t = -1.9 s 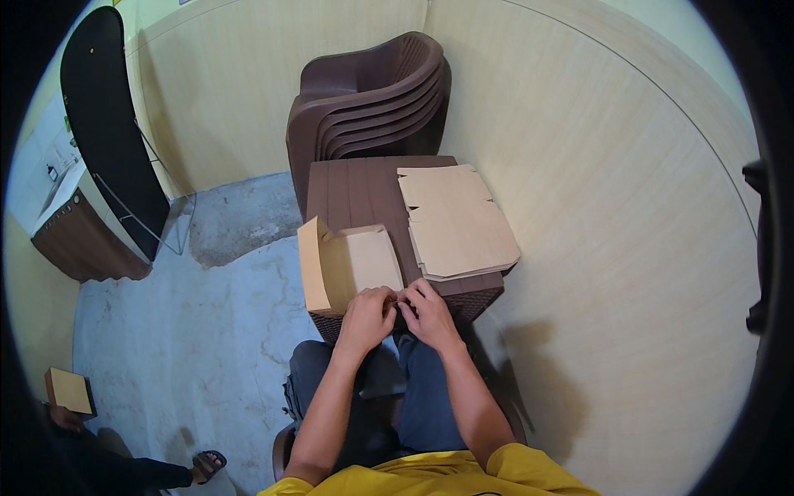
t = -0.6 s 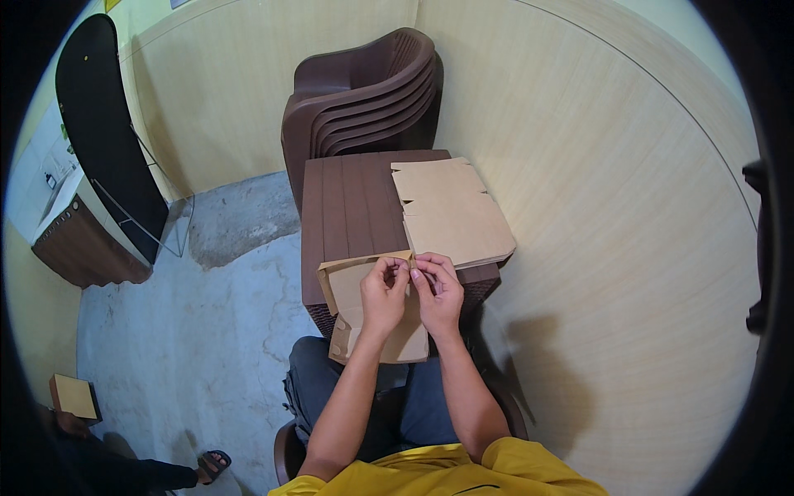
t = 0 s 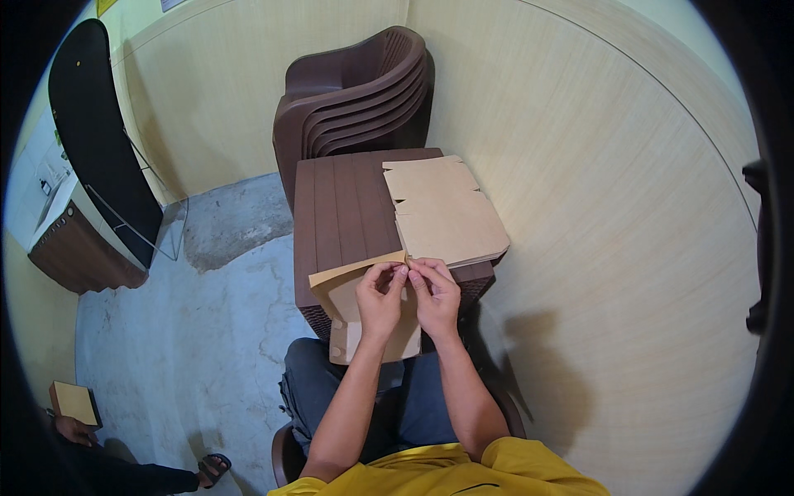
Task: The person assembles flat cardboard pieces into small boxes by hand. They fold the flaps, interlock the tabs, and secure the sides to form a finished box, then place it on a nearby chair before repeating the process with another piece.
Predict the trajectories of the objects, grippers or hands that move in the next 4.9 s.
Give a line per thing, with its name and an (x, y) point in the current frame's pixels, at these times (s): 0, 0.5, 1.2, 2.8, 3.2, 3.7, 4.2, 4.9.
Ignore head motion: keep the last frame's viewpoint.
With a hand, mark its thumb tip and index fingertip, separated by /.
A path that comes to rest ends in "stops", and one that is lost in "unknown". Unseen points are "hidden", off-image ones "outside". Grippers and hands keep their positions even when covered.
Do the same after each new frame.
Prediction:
brown cardboard clamshell box: (357, 310) (362, 312) (365, 311) (378, 316) (376, 311) (359, 305) (370, 243) (356, 248)
left hand: (402, 267)/(401, 267) (403, 268)/(404, 265) (401, 268)/(403, 267) (407, 278)/(408, 271) (406, 278)/(406, 271) (415, 275)/(410, 266) (413, 268)/(404, 262) (320, 255)/(309, 252)
right hand: (409, 274)/(407, 264) (415, 272)/(414, 265) (413, 279)/(412, 269) (419, 280)/(421, 274) (415, 284)/(415, 278) (433, 283)/(433, 263) (395, 285)/(407, 259) (393, 246)/(409, 214)

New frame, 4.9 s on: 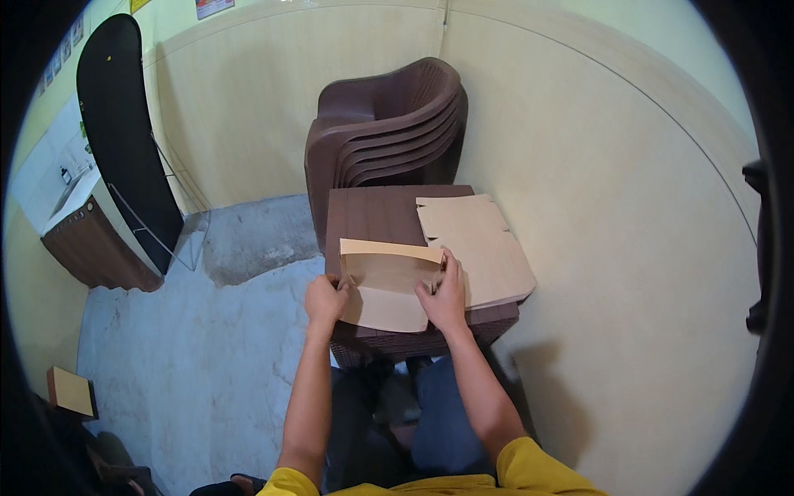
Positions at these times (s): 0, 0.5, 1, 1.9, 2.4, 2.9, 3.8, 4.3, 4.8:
brown cardboard clamshell box: (387, 284) (373, 204) (368, 184) stops
flat cardboard box blank: (476, 248) (476, 248) (476, 248) (471, 254) (459, 269) (384, 300) (375, 287) (373, 279) (370, 278)
left hand: (348, 286)/(337, 282) (346, 221)/(328, 210) (348, 207)/(331, 194) (371, 261)/(347, 244) (426, 346)/(426, 328) (352, 367)/(354, 359) (362, 353)/(358, 335) (366, 329)/(357, 323) (360, 321)/(361, 308)
right hand: (423, 284)/(440, 253) (397, 229)/(408, 208) (383, 209)/(399, 190) (455, 282)/(468, 261) (447, 305)/(453, 285) (369, 336)/(374, 320) (409, 343)/(401, 326) (402, 325)/(403, 320) (400, 313)/(396, 300)

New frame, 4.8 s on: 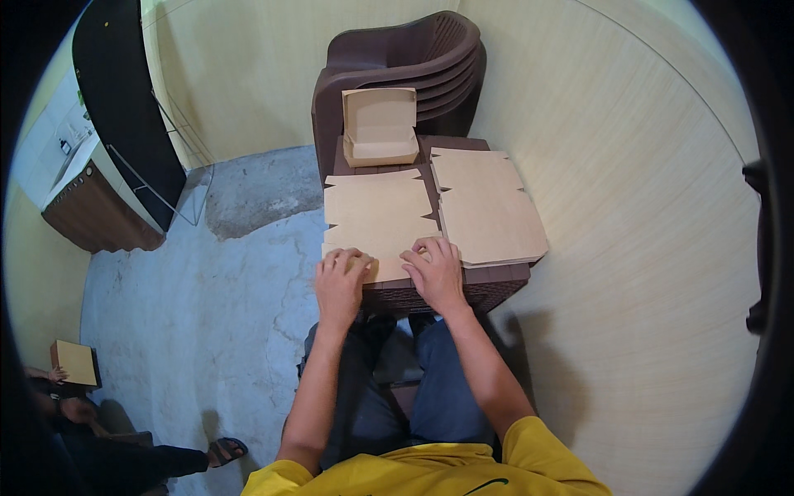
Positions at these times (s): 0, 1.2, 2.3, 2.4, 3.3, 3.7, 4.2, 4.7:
flat cardboard box blank: (380, 227) (381, 229) (383, 229) (384, 229) (382, 224) (383, 222) (383, 223) (371, 246)
left hand: (366, 273)/(368, 258) (386, 294)/(383, 266) (377, 300)/(360, 275) (369, 298)/(350, 275) (390, 302)/(386, 276) (364, 294)/(363, 275) (371, 274)/(361, 239) (404, 321)/(397, 312)
right hand: (409, 266)/(406, 252) (408, 302)/(392, 264) (418, 296)/(404, 268) (418, 296)/(404, 269) (398, 296)/(391, 271) (409, 294)/(400, 270) (426, 284)/(426, 260) (434, 268)/(444, 260)

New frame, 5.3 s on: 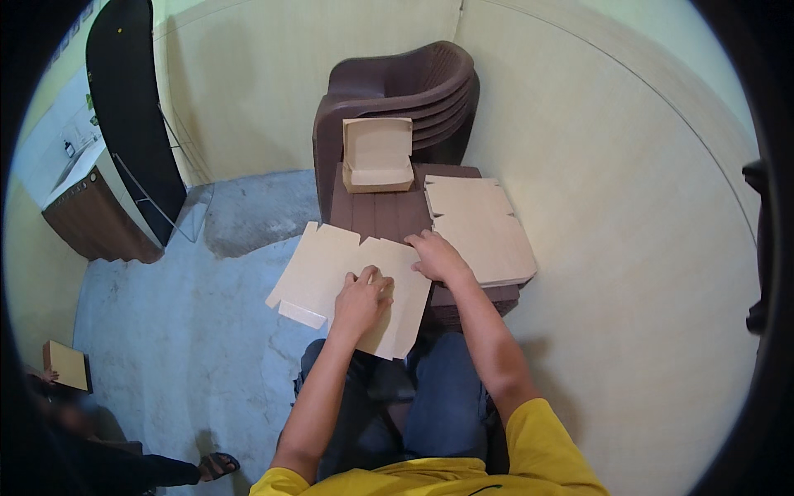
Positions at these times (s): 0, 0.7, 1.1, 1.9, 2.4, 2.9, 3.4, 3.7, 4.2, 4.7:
left hand: (387, 304)/(389, 282) (386, 284)/(383, 266) (380, 269)/(368, 230) (379, 277)/(381, 261) (378, 274)/(383, 256) (381, 282)/(385, 252) (379, 275)/(376, 251) (385, 277)/(375, 253) (389, 350)/(387, 310) (392, 322)/(384, 311)
right hand: (415, 270)/(407, 241) (416, 250)/(403, 240) (410, 250)/(401, 244) (431, 256)/(421, 236) (398, 294)/(400, 259) (387, 288)/(396, 253) (391, 285)/(403, 253) (397, 286)/(406, 252) (410, 304)/(404, 273) (416, 327)/(418, 317)

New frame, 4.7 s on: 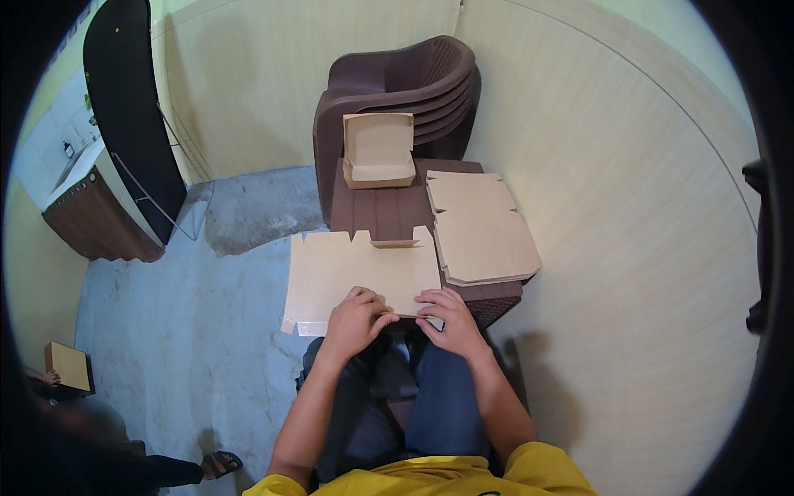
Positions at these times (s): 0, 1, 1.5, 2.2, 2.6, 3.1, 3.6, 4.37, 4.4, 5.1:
flat cardboard box blank: (360, 278) (358, 278) (357, 267) (358, 261) (346, 272) (359, 279) stops
left hand: (395, 319)/(386, 308) (390, 306)/(382, 300) (388, 294)/(380, 286) (376, 308)/(359, 290) (345, 303)/(301, 309) (340, 307)/(294, 293) (339, 299)/(320, 278) (331, 297)/(314, 288) (331, 297)/(314, 288) (344, 296)/(337, 281)
right hand: (419, 324)/(421, 314) (409, 307)/(417, 294) (405, 294)/(410, 283) (400, 297)/(410, 288) (377, 310)/(384, 299) (421, 276)/(421, 263) (412, 275)/(420, 265) (402, 267)/(403, 255) (402, 267)/(402, 254) (396, 285)/(393, 266)

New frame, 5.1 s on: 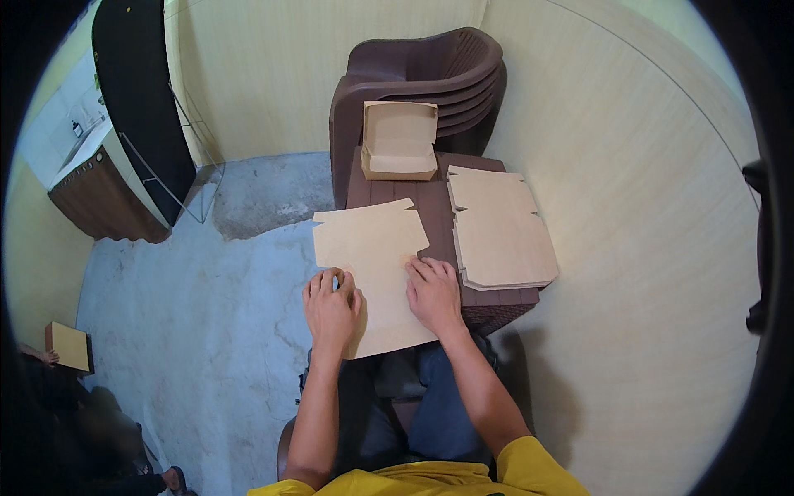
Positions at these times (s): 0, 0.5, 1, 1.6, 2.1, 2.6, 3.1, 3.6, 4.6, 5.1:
flat cardboard box blank: (377, 275) (375, 275) (381, 275) (388, 268) (387, 295) (390, 308) (391, 311) (388, 306) (392, 296) (394, 297)
left hand: (355, 292)/(348, 276) (361, 288)/(346, 270) (347, 288)/(337, 269) (349, 277)/(345, 262) (348, 275)/(348, 269) (331, 291)/(347, 283) (365, 288)/(367, 267) (380, 294)/(374, 267) (387, 286)/(378, 258) (378, 328)/(359, 267)
right hand: (410, 283)/(408, 264) (407, 279)/(410, 267) (413, 270)/(430, 234) (425, 270)/(457, 222) (426, 275)/(426, 267) (433, 290)/(427, 279) (424, 292)/(417, 272) (394, 298)/(404, 268) (394, 286)/(412, 254) (407, 274)/(414, 248)

